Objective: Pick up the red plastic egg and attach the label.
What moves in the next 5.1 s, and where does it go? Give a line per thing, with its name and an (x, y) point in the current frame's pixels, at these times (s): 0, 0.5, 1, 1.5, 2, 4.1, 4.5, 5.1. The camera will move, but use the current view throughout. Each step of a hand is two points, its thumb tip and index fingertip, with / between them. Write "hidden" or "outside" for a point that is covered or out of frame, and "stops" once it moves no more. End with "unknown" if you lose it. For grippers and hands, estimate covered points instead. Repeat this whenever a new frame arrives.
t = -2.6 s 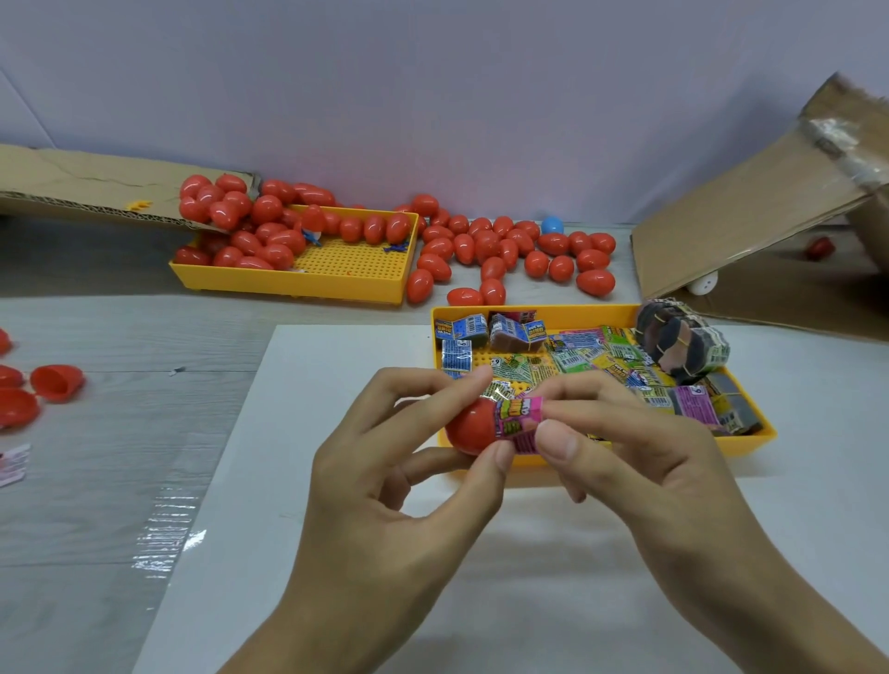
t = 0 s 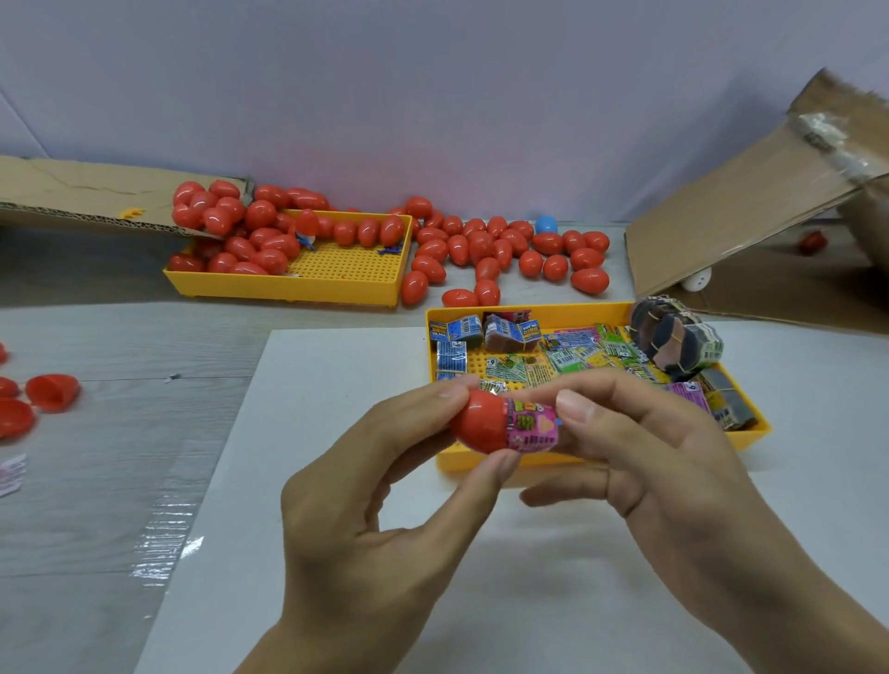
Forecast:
red plastic egg: hidden (488, 426) (495, 443) (491, 438) (494, 444) hidden hidden (480, 451)
right hand: (548, 409)/(522, 403) (566, 441)/(519, 445) (561, 423)/(504, 426) (554, 414)/(486, 409) (543, 432)/(499, 435) (561, 440)/(551, 434) (591, 447)/(548, 386) (530, 474)/(533, 418)

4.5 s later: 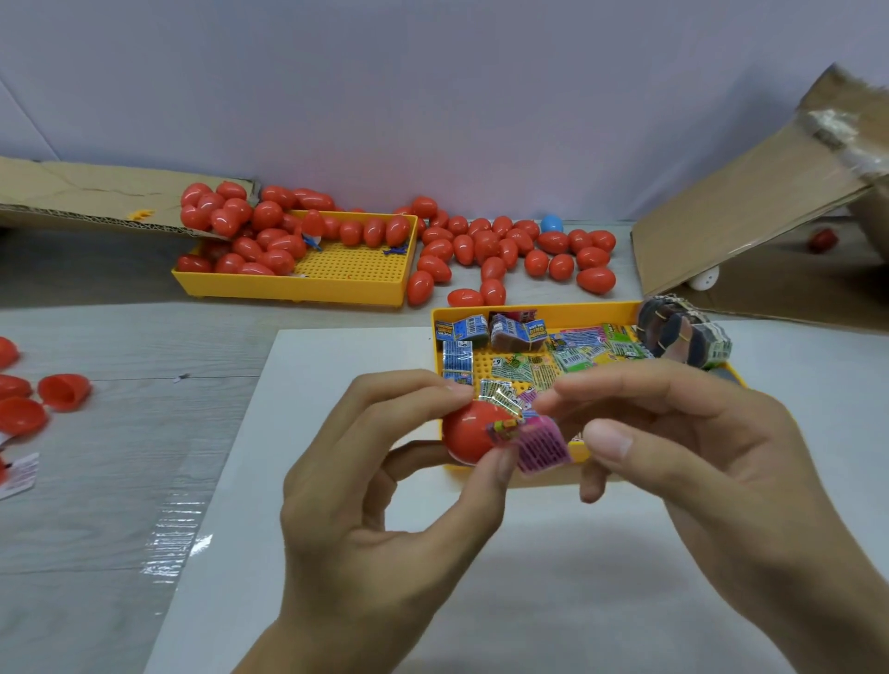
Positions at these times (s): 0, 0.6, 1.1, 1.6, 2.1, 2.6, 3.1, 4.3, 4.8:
red plastic egg: hidden (488, 451) (455, 469) (424, 472) (449, 475) (476, 426) (484, 433) stops
pink sleeve label: (536, 442) (537, 438) (532, 444) (505, 443) (537, 445) (535, 411) (531, 421) (522, 426) (525, 433)
right hand: (600, 447)/(556, 386) (538, 473)/(541, 418) (548, 456)/(528, 442) (521, 474)/(511, 460) (564, 457)/(532, 463) (568, 444)/(525, 422) (537, 459)/(528, 454) (549, 457)/(513, 431) (529, 457)/(513, 436)

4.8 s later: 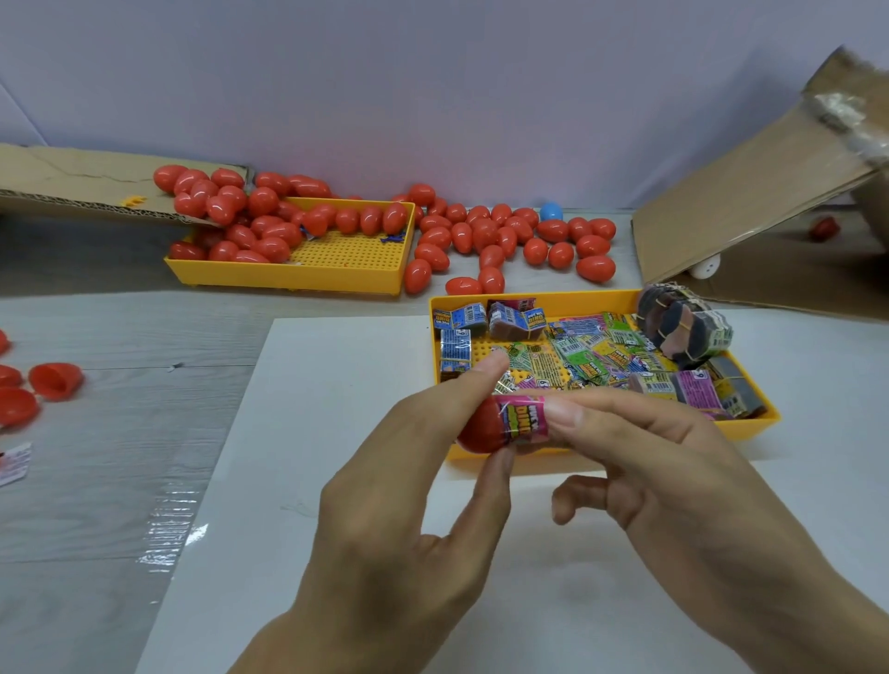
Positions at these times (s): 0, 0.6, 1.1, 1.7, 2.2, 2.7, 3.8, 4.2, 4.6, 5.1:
red plastic egg: (486, 425) (526, 444) (530, 440) (522, 433) (525, 439) (523, 436) (532, 437) (533, 434) (524, 432) (519, 433)
pink sleeve label: (524, 420) (559, 449) (560, 451) (557, 451) (561, 457) (561, 453) (557, 458) (551, 453) (524, 426) (525, 432)
right hand: (528, 444)/(512, 423) (550, 433)/(571, 412) (547, 431)/(569, 417) (552, 424)/(538, 409) (526, 435)/(518, 407) (554, 426)/(501, 419) (549, 425)/(512, 428) (549, 426)/(514, 427) (550, 429)/(505, 429) (540, 426)/(500, 430)

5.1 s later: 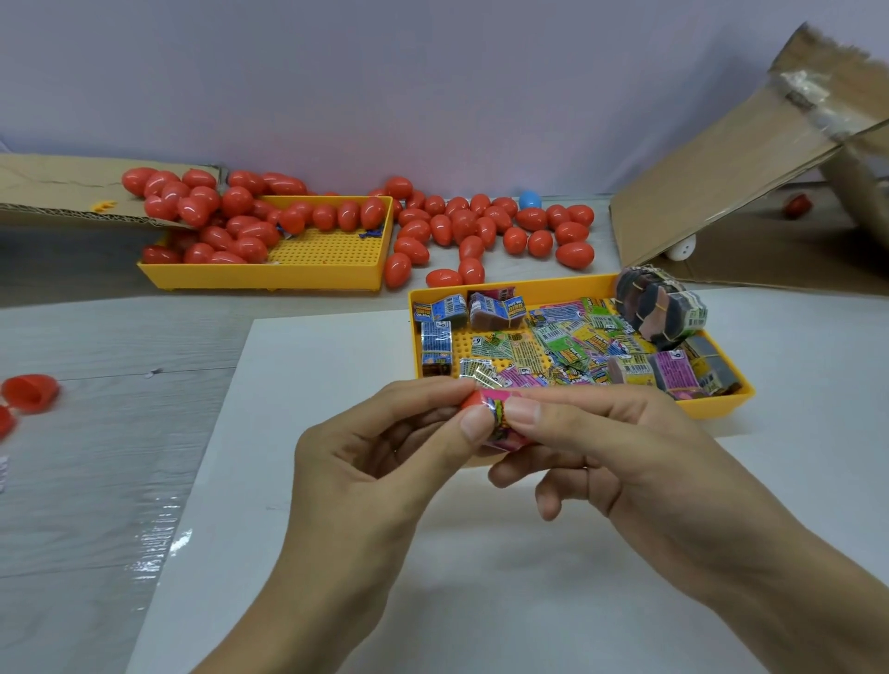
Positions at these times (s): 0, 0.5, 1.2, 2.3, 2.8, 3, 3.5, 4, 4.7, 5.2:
red plastic egg: (493, 420) (498, 418) (477, 411) (522, 352) outside hidden hidden hidden hidden hidden
pink sleeve label: (499, 418) (490, 417) (484, 408) (522, 352) outside hidden hidden hidden hidden hidden
red plastic egg: (324, 217) (324, 217) (324, 217) (324, 217) (324, 217) (324, 217) (324, 217) (324, 217) (327, 213) (383, 176)
left hand: (481, 423)/(479, 385) (472, 400)/(495, 409) (493, 436)/(483, 381) (490, 438)/(459, 341) (558, 499)/(498, 437) unknown
right hand: (513, 411)/(475, 418) (496, 459)/(483, 367) (518, 378)/(475, 422) (519, 388)/(516, 326) outside outside (457, 435)/(464, 417) (446, 418)/(450, 433) (441, 422)/(448, 431) (485, 437)/(457, 433)

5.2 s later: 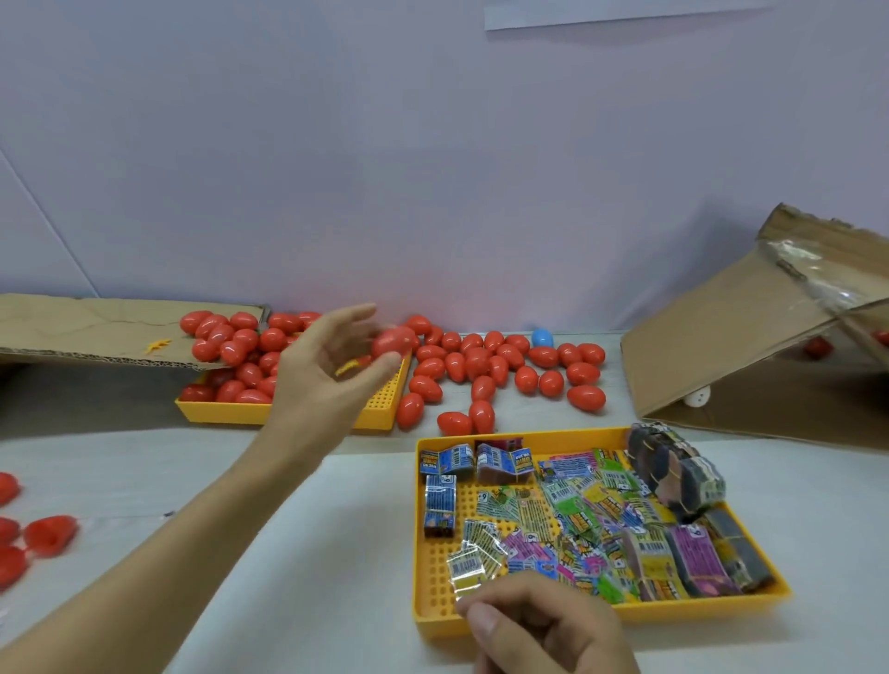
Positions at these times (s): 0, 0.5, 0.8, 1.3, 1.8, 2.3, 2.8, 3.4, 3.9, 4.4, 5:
red plastic egg: (394, 343) (500, 635) (505, 673) (501, 649) (484, 641) (483, 644) (476, 653) (433, 627) (439, 624) (431, 617) (413, 658)
green sleeve label: hidden hidden hidden hidden hidden hidden hidden hidden (548, 557) (545, 572) (487, 616)
left hand: (399, 361)/(383, 313) (498, 667)/(492, 568) outside/(494, 613) outside/(487, 599) outside/(493, 592) (468, 670)/(491, 609) outside/(482, 577) outside/(435, 552) (446, 668)/(445, 568) (444, 652)/(439, 578) (476, 672)/(484, 635)
right hand: (471, 660)/(447, 637) (569, 550)/(545, 639) (523, 591)/outside (514, 600)/outside (509, 662)/(489, 595) outside/(490, 596) (521, 652)/(499, 600) (636, 534)/(625, 519) (531, 594)/(555, 593) (555, 593)/(554, 585) outside/(496, 639)

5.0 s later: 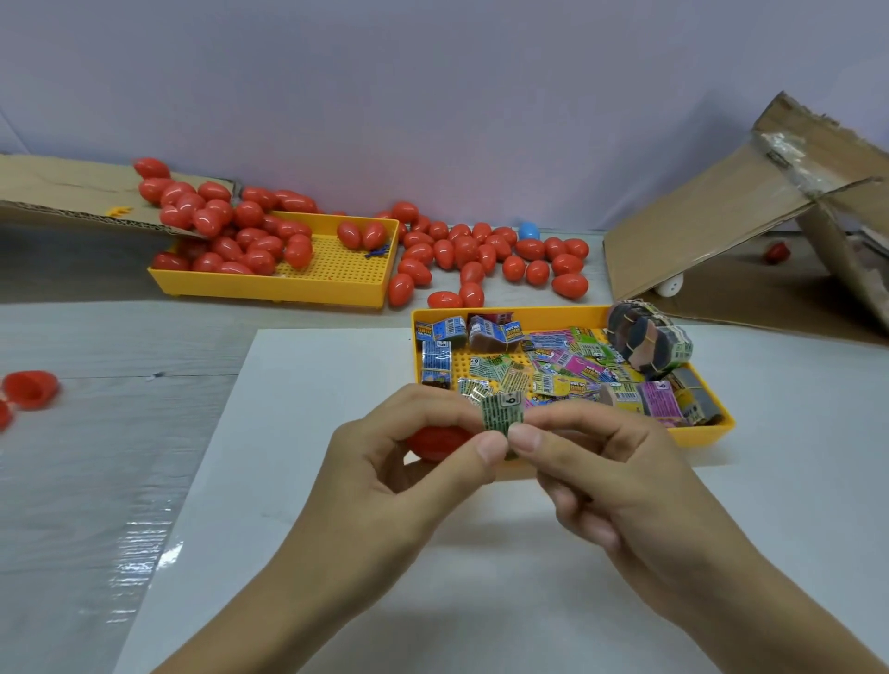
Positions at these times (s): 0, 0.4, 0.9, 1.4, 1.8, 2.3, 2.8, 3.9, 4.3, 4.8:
red plastic egg: (439, 442) (436, 454) (427, 458) (427, 445) (439, 445) (438, 462) (437, 444) (462, 450) (470, 458) (465, 460)
green sleeve label: (501, 414) (496, 426) (477, 439) (513, 449) (526, 433) (519, 450) (510, 450) (505, 449) (520, 454) (514, 452)
left hand: (494, 449)/(493, 438) (494, 454)/(488, 456) (478, 461)/(471, 462) (517, 473)/(486, 444) (497, 449)/(505, 438) (492, 453)/(507, 458) (482, 453)/(497, 432) (498, 468)/(513, 431) (498, 477)/(514, 432) (491, 470)/(506, 435)
right hand: (524, 453)/(508, 432) (510, 449)/(509, 388) (514, 468)/(483, 456) (497, 462)/(509, 466) (525, 474)/(529, 505) (532, 483)/(513, 504) (529, 482)/(526, 486) (525, 460)/(504, 487) (532, 464)/(548, 478) (522, 484)/(553, 492)

